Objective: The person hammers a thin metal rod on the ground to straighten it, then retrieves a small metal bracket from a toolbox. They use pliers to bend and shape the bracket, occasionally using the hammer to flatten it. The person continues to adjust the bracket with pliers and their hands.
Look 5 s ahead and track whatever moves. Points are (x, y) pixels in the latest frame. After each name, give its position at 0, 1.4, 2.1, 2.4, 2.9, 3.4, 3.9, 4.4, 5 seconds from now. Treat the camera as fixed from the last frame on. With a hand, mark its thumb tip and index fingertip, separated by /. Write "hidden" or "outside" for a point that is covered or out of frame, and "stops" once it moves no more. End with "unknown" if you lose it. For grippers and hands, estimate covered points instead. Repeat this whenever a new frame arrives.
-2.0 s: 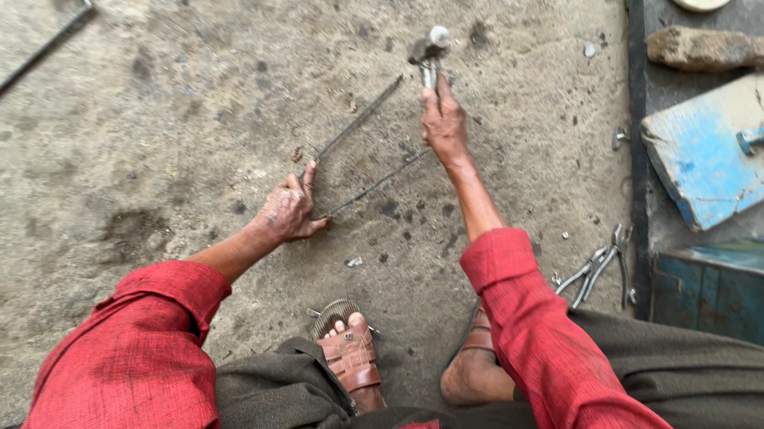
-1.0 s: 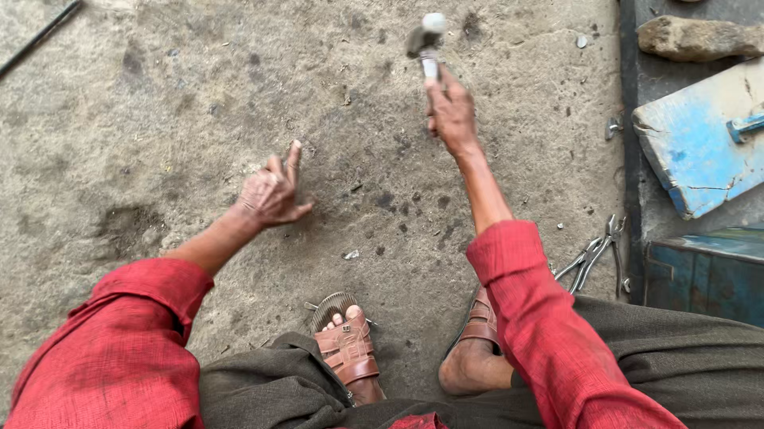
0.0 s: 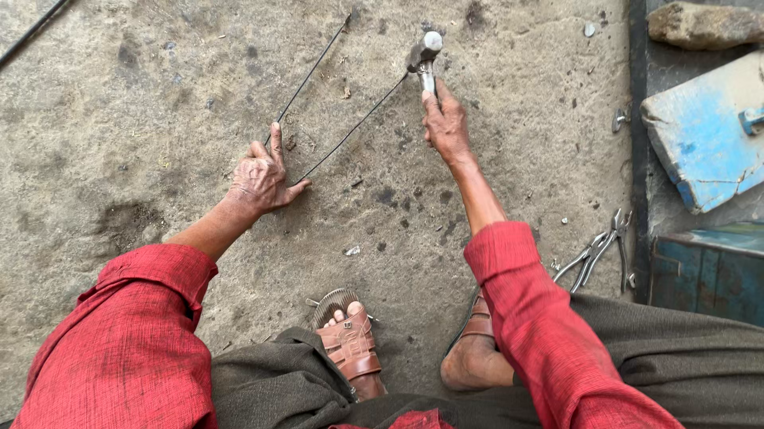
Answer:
small steel hammer: (426, 69) (428, 87) (392, 128) (374, 140) (368, 145) (451, 137) (458, 154) (458, 154) (438, 176)
thin U-shaped metal rod: (330, 114) (344, 92) (342, 96) (339, 90) (340, 84) (344, 60) (345, 44) (353, 63) (347, 96)
left hand: (312, 185)/(272, 122) (328, 171)/(307, 132) (328, 164)/(307, 132) (326, 166)/(304, 132) (322, 166)/(300, 130) (321, 159)/(309, 116) (308, 108)/(306, 106) (324, 152)/(323, 156) (369, 172)/(357, 160)
right hand: (426, 100)/(432, 77) (426, 115)/(433, 93) (401, 144)/(402, 122) (377, 163)/(380, 137) (373, 170)/(373, 145) (487, 116)/(485, 101) (668, 141)/(641, 107) (554, 214)/(553, 197) (442, 199)/(444, 190)

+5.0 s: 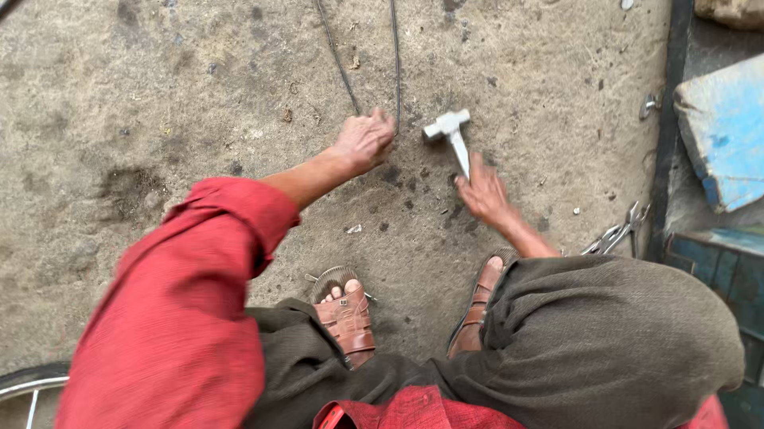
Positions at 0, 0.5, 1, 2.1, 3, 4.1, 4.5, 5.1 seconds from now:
small steel hammer: (455, 139) (417, 39) (454, 3) (424, 55) (459, 180) (522, 111) (516, 68) (512, 74)
thin U-shaped metal rod: (366, 57) (366, 56) (377, 56) (372, 44) (366, 12) (436, 66) (433, 70) (436, 75)
left hand: (387, 141)/(375, 128) (380, 145)/(388, 117) (372, 153)/(383, 125) (360, 113)/(361, 102) (352, 66)/(343, 65) (399, 115)/(376, 70) (396, 115)/(369, 78) (395, 118)/(368, 75)
right hand: (463, 172)/(466, 163) (424, 75)/(426, 54) (448, 35)/(464, 3) (429, 87)/(427, 62) (450, 195)/(458, 175) (507, 137)/(520, 112) (501, 95)/(511, 69) (500, 102)/(506, 76)

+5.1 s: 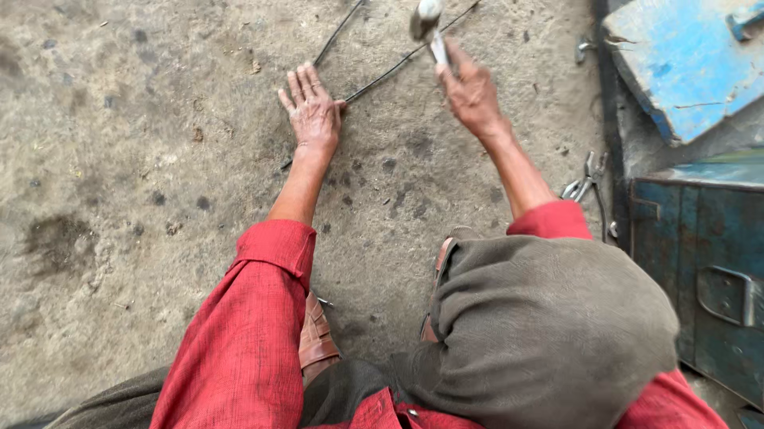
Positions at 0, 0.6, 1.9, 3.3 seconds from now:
small steel hammer: (433, 39) (407, 70) (512, 123) (512, 123)
thin U-shaped metal rod: (372, 50) (370, 27) (506, 62) (506, 62)
left hand: (344, 104)/(304, 66) (337, 99)/(302, 58) (582, 8)/outside (724, 143)/(727, 126)
right hand: (438, 68)/(440, 37) (421, 104)/(419, 75) (545, 317)/(551, 301) (495, 263)/(494, 259)

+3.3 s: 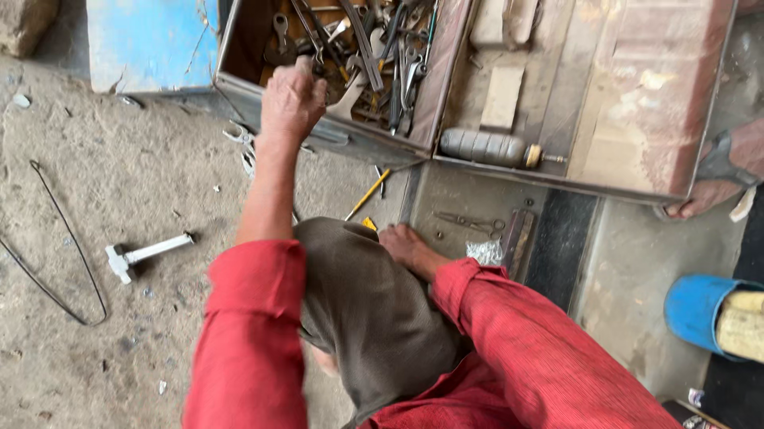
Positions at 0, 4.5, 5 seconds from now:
left hand: (323, 82)/(306, 76) (354, 62)/(350, 69) (338, 111)/(326, 96)

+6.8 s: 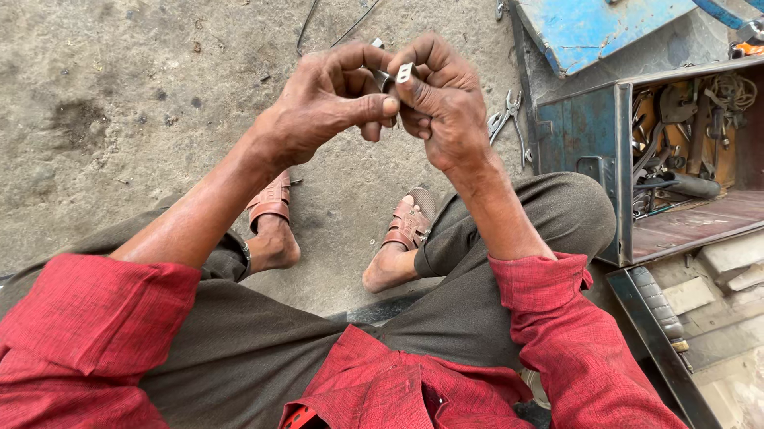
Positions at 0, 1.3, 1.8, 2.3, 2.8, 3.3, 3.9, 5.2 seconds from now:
curved metal strip bracket with holes: (392, 72) (450, 51) (450, 43) (444, 23) (434, 32) (433, 38) (422, 48) (402, 73)
left hand: (393, 105)/(399, 72) (367, 102)/(368, 84) (433, 106)/(437, 70) (433, 66)/(431, 42) (440, 92)/(434, 61) (429, 112)/(441, 79) (400, 74)/(404, 37) (359, 19)/(369, 22)
right hand: (408, 73)/(399, 70) (481, 15)/outside (458, 24)/(449, 2) (448, 18)/outside (439, 26)/(426, 9) (437, 32)/(425, 16) (439, 29)/(444, 17) (428, 50)/(384, 66)

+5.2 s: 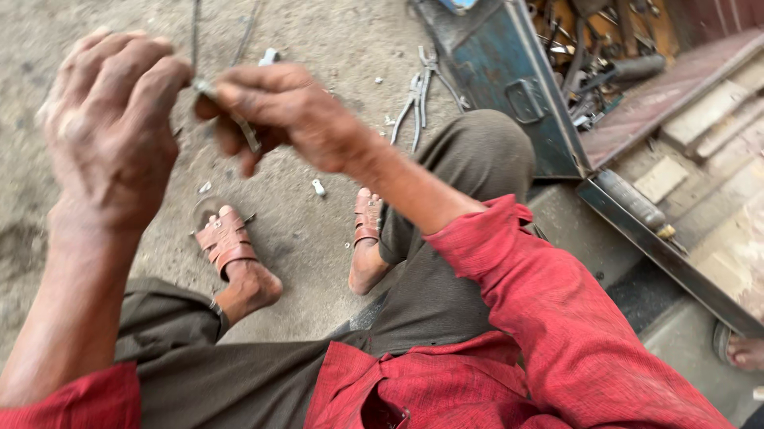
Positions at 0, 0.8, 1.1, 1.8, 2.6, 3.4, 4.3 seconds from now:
curved metal strip bracket with holes: (227, 110) (212, 91) (221, 92) (236, 92) (225, 77) (213, 69) (224, 76)
left hand: (160, 76)/(171, 75) (184, 81)/(170, 33) (206, 93)/(184, 44) (228, 98)/(219, 85) (226, 87)/(229, 77) (232, 100)/(223, 54) (227, 82)/(219, 60)
right hand: (227, 83)/(202, 111) (231, 122)/(215, 124) (234, 119)/(221, 119) (244, 107)/(236, 114) (239, 64)/(236, 60) (241, 111)/(215, 54) (230, 95)/(230, 73)

